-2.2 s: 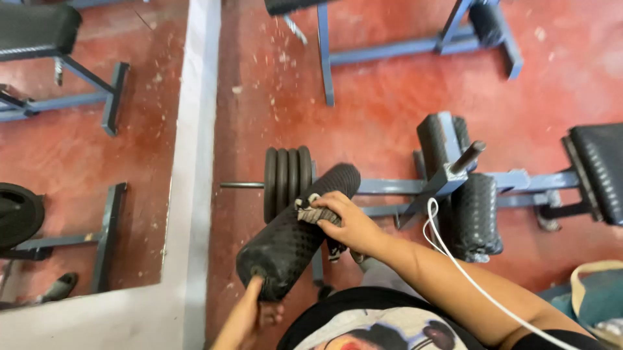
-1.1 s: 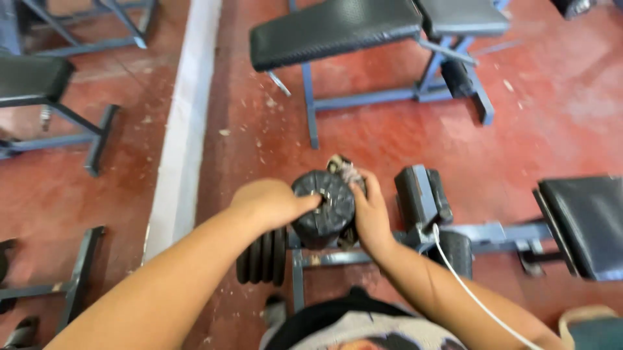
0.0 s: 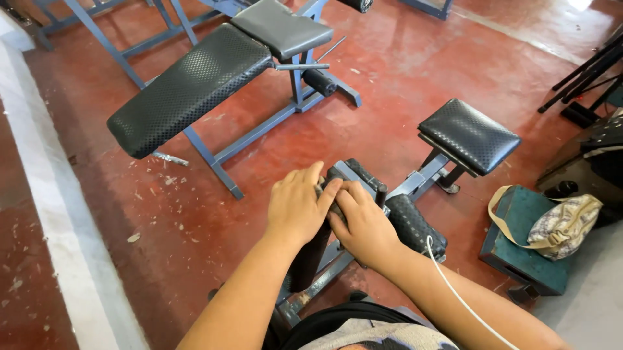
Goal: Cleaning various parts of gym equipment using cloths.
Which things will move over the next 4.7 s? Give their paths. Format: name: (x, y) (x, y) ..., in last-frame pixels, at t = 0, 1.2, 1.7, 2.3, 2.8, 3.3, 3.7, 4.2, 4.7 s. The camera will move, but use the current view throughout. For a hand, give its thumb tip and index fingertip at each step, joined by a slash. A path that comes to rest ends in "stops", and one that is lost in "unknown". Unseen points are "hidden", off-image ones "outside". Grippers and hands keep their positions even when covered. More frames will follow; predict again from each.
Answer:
black cylindrical roller pad: (311, 243) (302, 244) (291, 247) (287, 248) (290, 254) (293, 260) (298, 259) (296, 255) (295, 262)
beige and black striped cloth: (326, 192) (322, 198) (307, 242) (317, 244) (323, 221) (311, 225) (309, 215) (314, 197) (319, 219)
left hand: (340, 186)/(319, 166) (308, 192)/(307, 189) (289, 191)/(303, 187) (281, 198)/(294, 194) (296, 197)/(303, 200) (302, 193)/(307, 189) (298, 190)/(307, 181) (284, 187)/(295, 183) (309, 212)/(301, 184)
right hand: (328, 215)/(333, 204) (326, 209)/(325, 194) (314, 263)/(303, 240) (322, 254)/(320, 223) (324, 234)/(318, 221) (316, 243)/(309, 221) (305, 226)/(303, 211) (314, 207)/(311, 198) (317, 230)/(307, 196)

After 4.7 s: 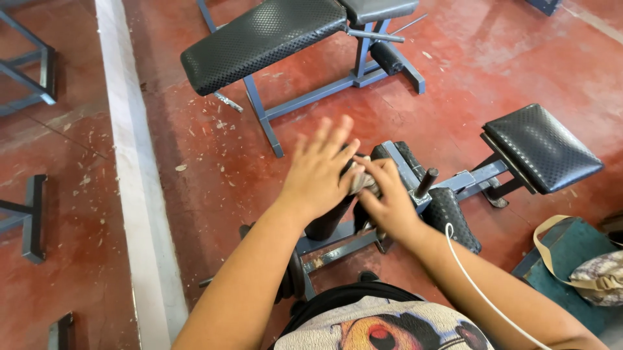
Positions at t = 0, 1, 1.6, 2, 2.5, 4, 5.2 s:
black cylindrical roller pad: (331, 214) (316, 202) (316, 199) (319, 199) (324, 198) (325, 197) (319, 196)
beige and black striped cloth: (363, 181) (337, 202) (337, 199) (343, 191) (357, 177) (355, 187) (346, 187)
left hand: (358, 170)/(356, 141) (340, 143)/(340, 151) (339, 135)/(337, 146) (343, 138)/(341, 148) (346, 139)/(344, 146) (353, 137)/(349, 143) (350, 129)/(346, 138)
right hand: (358, 191)/(357, 156) (347, 214)/(337, 183) (345, 217)/(335, 184) (353, 209)/(343, 177) (365, 193)/(358, 161) (366, 202)/(349, 170) (359, 202)/(342, 168)

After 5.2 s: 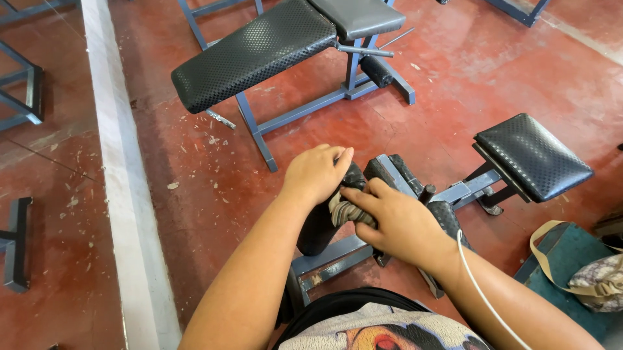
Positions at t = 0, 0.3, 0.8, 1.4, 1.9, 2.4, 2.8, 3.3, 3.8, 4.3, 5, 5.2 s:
black cylindrical roller pad: (321, 220) (323, 217) (317, 218) (322, 218) (320, 220) (324, 226) (322, 219) (345, 222) (351, 230) (355, 191) (333, 223) (327, 222)
beige and black striped cloth: (349, 211) (357, 196) (344, 212) (358, 192) (353, 205) (360, 207) (376, 232) (381, 262) (391, 213) (384, 253) (365, 259) (362, 227)
left hand: (351, 152)/(346, 159) (350, 150)/(345, 159) (345, 146)/(340, 158) (343, 150)/(340, 160) (342, 154)/(339, 165) (357, 167)/(351, 171) (342, 169)/(341, 164) (301, 222)/(304, 242) (301, 178)/(292, 183) (360, 237)/(317, 186) (351, 185)/(344, 151) (332, 167)/(337, 166)
right hand: (363, 226)/(343, 191) (369, 214)/(355, 180) (357, 226)/(336, 193) (367, 206)/(350, 174) (366, 219)/(345, 186) (377, 218)/(353, 188) (382, 236)/(356, 194) (378, 212)/(370, 218) (380, 204)/(368, 199) (362, 245)/(374, 242) (348, 261)/(348, 233) (360, 232)/(351, 197)

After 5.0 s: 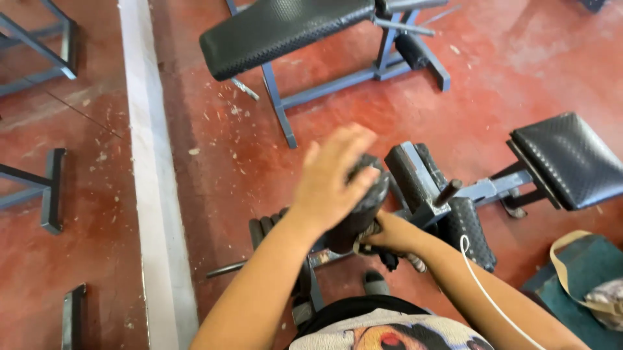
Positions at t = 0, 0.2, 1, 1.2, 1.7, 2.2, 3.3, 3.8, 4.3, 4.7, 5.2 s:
black cylindrical roller pad: (352, 209) (346, 208) (338, 212) (334, 209) (331, 211) (333, 212) (335, 220) stops
beige and black striped cloth: (380, 248) (381, 217) (350, 170) (367, 171) (341, 187) (357, 191) (373, 204) (372, 198) (363, 213) (362, 216) (362, 234)
left hand: (377, 174)/(374, 137) (359, 153)/(364, 151) (336, 143)/(344, 135) (337, 141)/(339, 137) (333, 140)/(334, 131) (339, 149)/(340, 133) (342, 179)/(346, 154) (337, 185)/(343, 159) (338, 192)/(344, 162) (349, 193)/(351, 161) (351, 194)/(352, 163)
right hand: (362, 248)/(364, 220) (379, 222)/(374, 185) (352, 173)/(345, 148) (366, 176)/(364, 156) (342, 201)/(331, 166) (362, 205)/(352, 164) (377, 211)/(365, 172) (370, 215)/(365, 184) (369, 232)/(352, 190) (372, 227)/(357, 193) (375, 238)/(355, 204)

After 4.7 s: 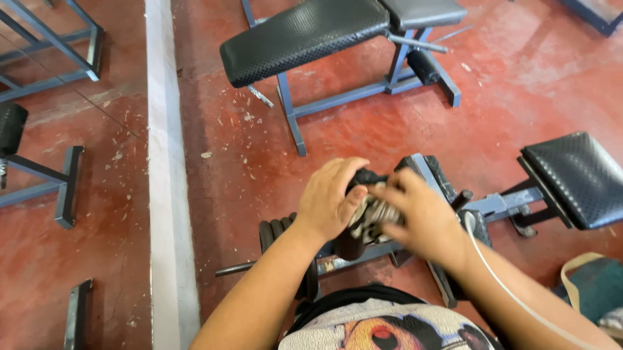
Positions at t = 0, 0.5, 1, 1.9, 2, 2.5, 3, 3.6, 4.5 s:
black cylindrical roller pad: (352, 219) (353, 217) (355, 213) (347, 211) (348, 218) (325, 204) (285, 243) (265, 250) (273, 246)
beige and black striped cloth: (375, 216) (374, 233) (369, 231) (354, 200) (352, 199) (356, 228) (316, 236) (301, 197) (241, 252)
left hand: (366, 189)/(368, 161) (368, 190)/(368, 163) (368, 185)/(366, 162) (346, 167)/(340, 160) (353, 169)/(349, 159) (299, 159)/(300, 169) (268, 275)/(245, 249) (204, 315)/(188, 307) (204, 306)/(191, 286)
right hand: (384, 227)/(370, 193) (386, 238)/(368, 203) (384, 243)/(360, 206) (356, 220)/(362, 157) (345, 219)/(349, 160) (353, 239)/(357, 217) (317, 256)/(313, 224) (295, 208)/(294, 195) (238, 261)/(233, 241)

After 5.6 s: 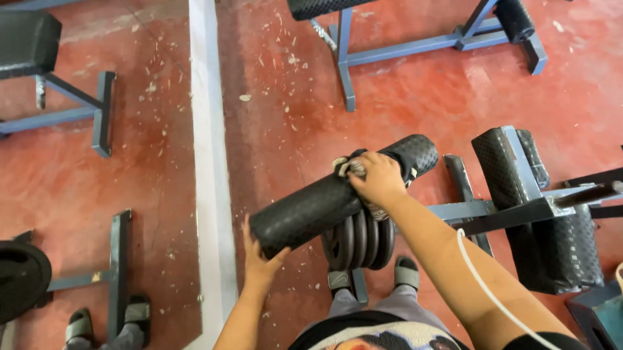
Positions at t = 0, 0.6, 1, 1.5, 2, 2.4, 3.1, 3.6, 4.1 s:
black cylindrical roller pad: (339, 196) (326, 208) (328, 243) (346, 224) (345, 221) (330, 202) (345, 234) (363, 228) (351, 228)
beige and black striped cloth: (355, 173) (289, 248) (337, 204) (306, 220) (409, 191) (283, 241) (284, 280) (416, 191) (361, 217)
left hand: (289, 251)/(271, 227) (264, 285)/(281, 283) (240, 302)/(245, 295) (264, 274)/(259, 272) (284, 288)/(258, 246) (270, 277)/(253, 264) (242, 288)/(264, 294) (265, 273)/(272, 275) (262, 264)/(278, 261)
right hand: (352, 175)/(354, 162) (298, 260)/(283, 234) (334, 215)/(336, 199) (305, 225)/(306, 222) (406, 166)/(407, 163) (294, 255)/(279, 223) (287, 287)/(282, 272) (418, 166)/(424, 164) (375, 220)/(366, 204)

